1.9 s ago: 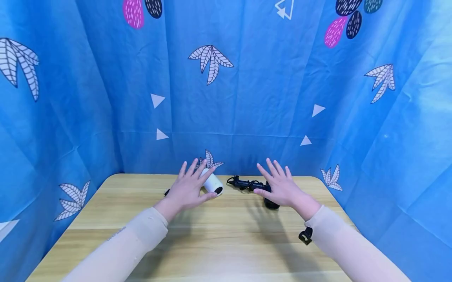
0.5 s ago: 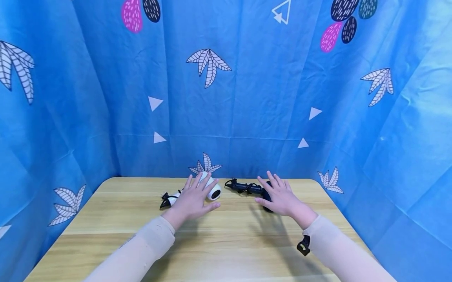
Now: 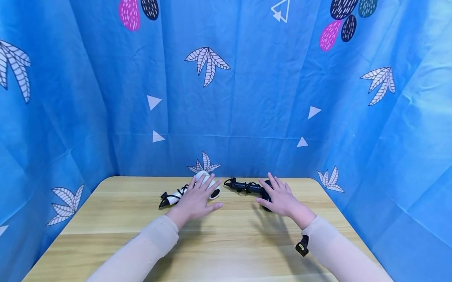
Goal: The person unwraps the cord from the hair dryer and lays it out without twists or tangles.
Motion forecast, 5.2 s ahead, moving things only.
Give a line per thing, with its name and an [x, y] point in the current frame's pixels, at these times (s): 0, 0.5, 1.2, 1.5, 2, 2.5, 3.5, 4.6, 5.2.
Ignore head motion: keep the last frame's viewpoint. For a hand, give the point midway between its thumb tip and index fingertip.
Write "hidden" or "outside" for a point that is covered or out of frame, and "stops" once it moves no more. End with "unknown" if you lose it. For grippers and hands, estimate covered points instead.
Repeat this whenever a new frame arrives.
left hand: [219, 193] [222, 194] [229, 195] [230, 196] unknown

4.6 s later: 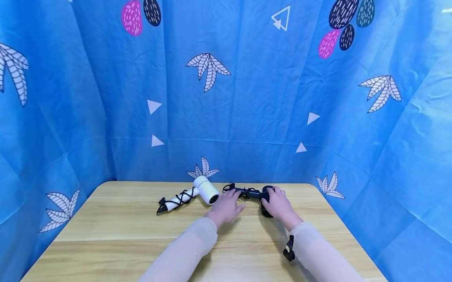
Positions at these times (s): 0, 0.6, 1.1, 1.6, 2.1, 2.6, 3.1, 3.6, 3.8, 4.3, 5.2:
black hair dryer with cord: [254, 193] [254, 193] [255, 194] [255, 195] [254, 197] [254, 198] [254, 200] [255, 201] stops
right hand: [263, 194] [266, 194] [266, 194] [265, 195] [266, 195] [266, 196] [267, 196] [268, 200] [268, 200] [268, 202] [265, 206]

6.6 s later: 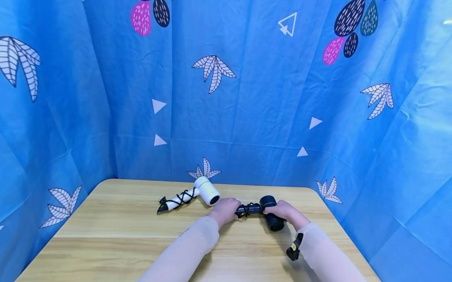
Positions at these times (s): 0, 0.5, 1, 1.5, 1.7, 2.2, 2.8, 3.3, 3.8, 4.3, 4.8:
black hair dryer with cord: [256, 208] [255, 207] [254, 205] [254, 203] [253, 202] [252, 201] [251, 199] [249, 197] stops
left hand: [236, 215] [236, 212] [235, 209] [234, 208] [233, 207] [231, 205] [231, 203] [228, 202] stops
right hand: [268, 212] [267, 211] [266, 210] [266, 208] [266, 208] [265, 207] [264, 203] [262, 201] stops

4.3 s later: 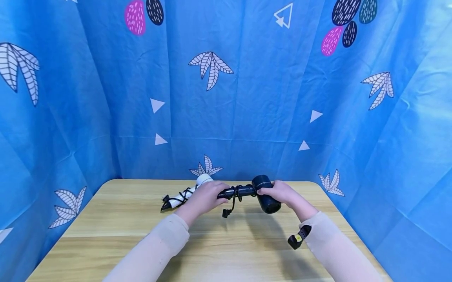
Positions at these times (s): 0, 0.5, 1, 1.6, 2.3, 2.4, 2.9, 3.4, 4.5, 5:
left hand: [227, 195] [228, 195] [230, 195] [229, 196] [231, 202] [231, 201] [232, 201] [232, 203] [229, 199] [225, 193]

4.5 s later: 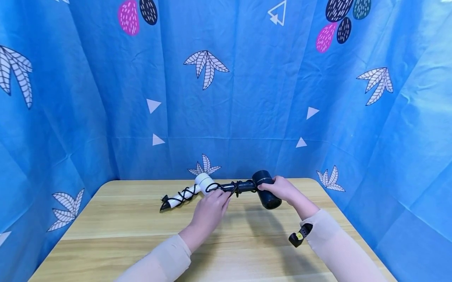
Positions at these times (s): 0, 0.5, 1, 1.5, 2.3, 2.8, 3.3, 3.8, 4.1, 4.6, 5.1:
left hand: [227, 197] [223, 192] [221, 188] [216, 179] [210, 180] [207, 188] [203, 197] [206, 202] stops

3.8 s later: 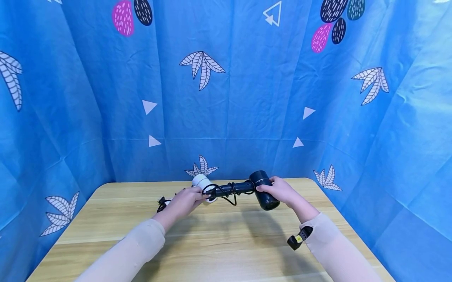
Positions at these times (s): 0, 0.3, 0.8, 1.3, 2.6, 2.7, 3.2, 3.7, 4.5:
left hand: [203, 203] [204, 203] [203, 205] [201, 204] [198, 188] [198, 187] [198, 177] [199, 170] [199, 161]

